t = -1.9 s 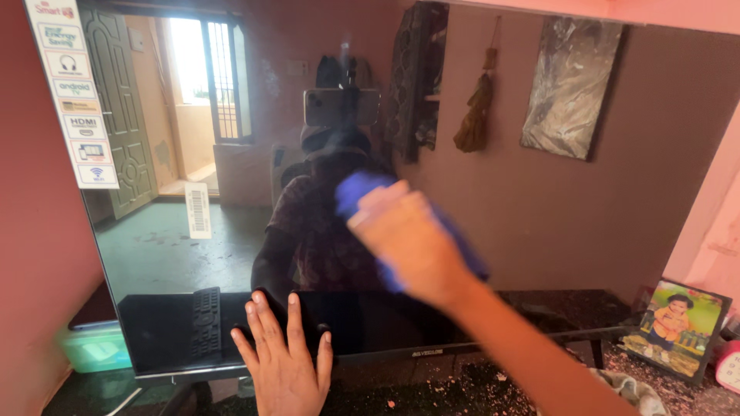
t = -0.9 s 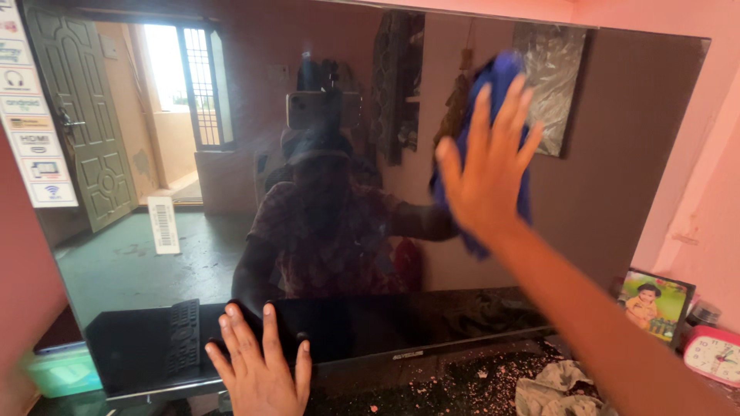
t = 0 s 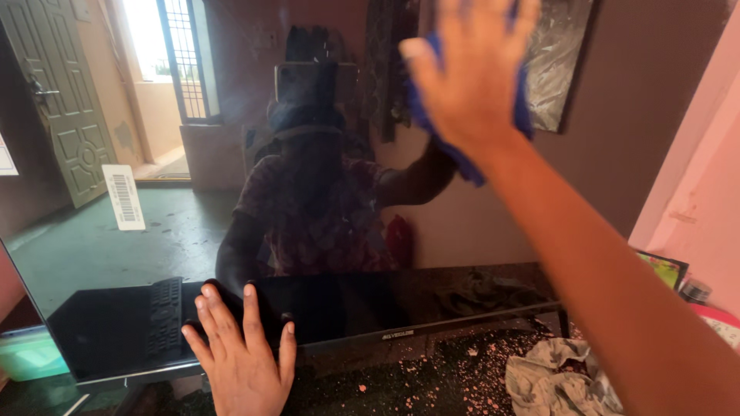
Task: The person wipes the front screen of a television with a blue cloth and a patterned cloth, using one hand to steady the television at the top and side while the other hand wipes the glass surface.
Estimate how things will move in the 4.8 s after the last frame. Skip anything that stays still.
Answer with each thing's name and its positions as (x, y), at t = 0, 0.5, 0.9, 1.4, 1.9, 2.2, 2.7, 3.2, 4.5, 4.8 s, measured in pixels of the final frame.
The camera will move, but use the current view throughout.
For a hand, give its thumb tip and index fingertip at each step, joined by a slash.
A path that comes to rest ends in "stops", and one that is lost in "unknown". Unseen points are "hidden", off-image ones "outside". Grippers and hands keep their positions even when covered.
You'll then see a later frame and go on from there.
blue cloth: (472, 87) (515, 154) (457, 118) (560, 181) (587, 161) (525, 229) (591, 272) (560, 270) (590, 265) (503, 288)
white patterned cloth: (560, 379) (560, 379) (560, 379) (560, 379) (565, 368) (514, 375) (428, 318) (443, 307) (408, 332) (391, 331)
left hand: (289, 325)/(244, 287) (288, 325)/(243, 287) (295, 327)/(247, 291) (392, 342)/(371, 300) (414, 341)/(405, 305) (449, 357)/(452, 322) (466, 323)/(480, 293) (502, 307)/(513, 277) (453, 335)/(463, 317) (449, 337)/(448, 323)
right hand: (411, 45)/outside (464, 157)/(511, 94) (394, 163)/(412, 84) (501, 206)/(541, 142) (524, 173)/(562, 116) (484, 248)/(506, 200) (565, 255)/(601, 225) (516, 279)/(549, 239) (576, 257)/(611, 233) (491, 306)/(481, 271)

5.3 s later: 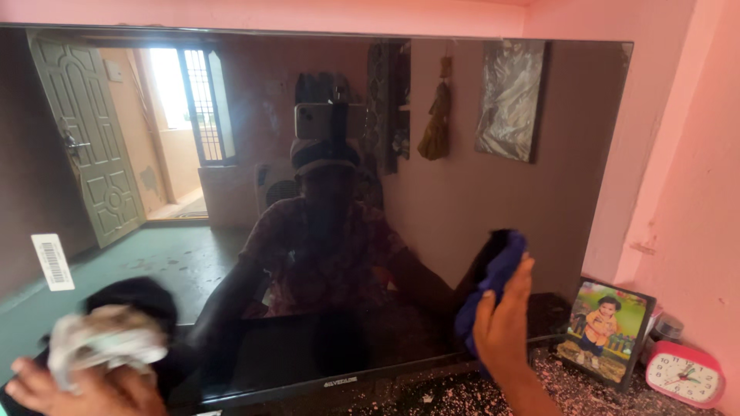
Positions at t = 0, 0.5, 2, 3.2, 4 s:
blue cloth: (491, 295) (380, 361) (144, 199) (104, 107) (86, 125)
white patterned cloth: (106, 349) (162, 372) (50, 367) outside (5, 374)
left hand: (182, 357)/(154, 325) (231, 367)/(187, 332) (145, 356)/(102, 331) (65, 363)/(13, 361) (118, 357)/(68, 342)
right hand: (487, 293)/(526, 260) (363, 380)/(350, 347) (121, 204)/(65, 170) (35, 72)/outside (56, 124)/outside

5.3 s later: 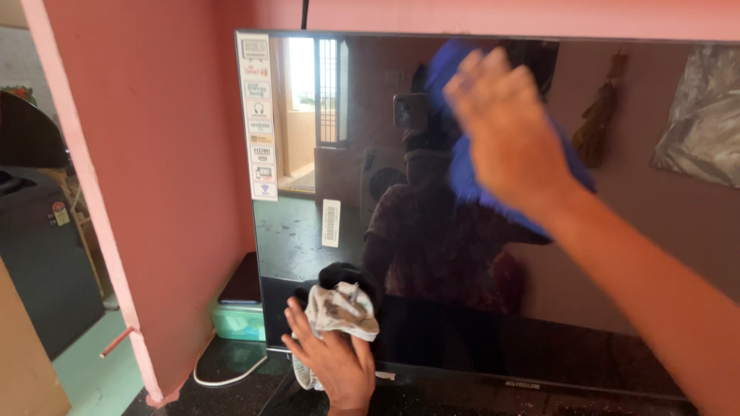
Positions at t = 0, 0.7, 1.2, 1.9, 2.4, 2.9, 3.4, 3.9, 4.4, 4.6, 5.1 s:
blue cloth: (503, 141) (509, 190) (542, 300) (641, 274) (717, 354) outside outside outside outside (735, 397) outside
white patterned cloth: (333, 326) (370, 333) (438, 356) (420, 347) (460, 372) (664, 347) (731, 223) outside outside outside outside
left hand: (355, 325)/(321, 305) (391, 331)/(358, 301) (463, 363)/(462, 325) (438, 354)/(416, 316) (485, 384)/(483, 344) (663, 351)/(711, 310) outside outside outside outside outside
right hand: (469, 136)/(443, 96) (485, 186)/(462, 158) (515, 309)/(489, 278) (622, 286)/(634, 234) (700, 358)/(720, 312) (731, 350)/outside outside outside outside (704, 352)/(718, 312) outside

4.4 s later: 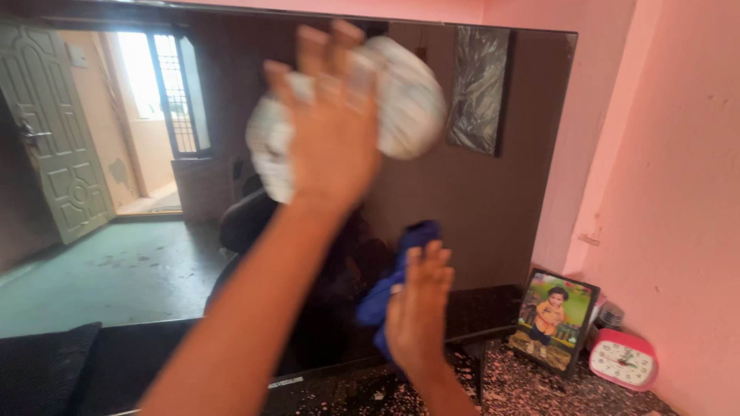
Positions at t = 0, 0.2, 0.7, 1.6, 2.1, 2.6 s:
blue cloth: (402, 291) (397, 339) (485, 291) (475, 285) (407, 303) (477, 293)
white patterned cloth: (345, 113) (435, 204) (296, 86) (342, 112) (342, 184) (363, 277)
left hand: (377, 126)/(383, 69) (455, 206)/(482, 172) (334, 86)/(323, 29) (366, 121)/(365, 69) (376, 185)/(380, 138) (389, 281)/(403, 245)
right hand: (402, 286)/(421, 250) (380, 306)/(389, 269) (486, 264)/(525, 243) (470, 263)/(510, 240) (393, 305)/(420, 264) (471, 276)/(506, 246)

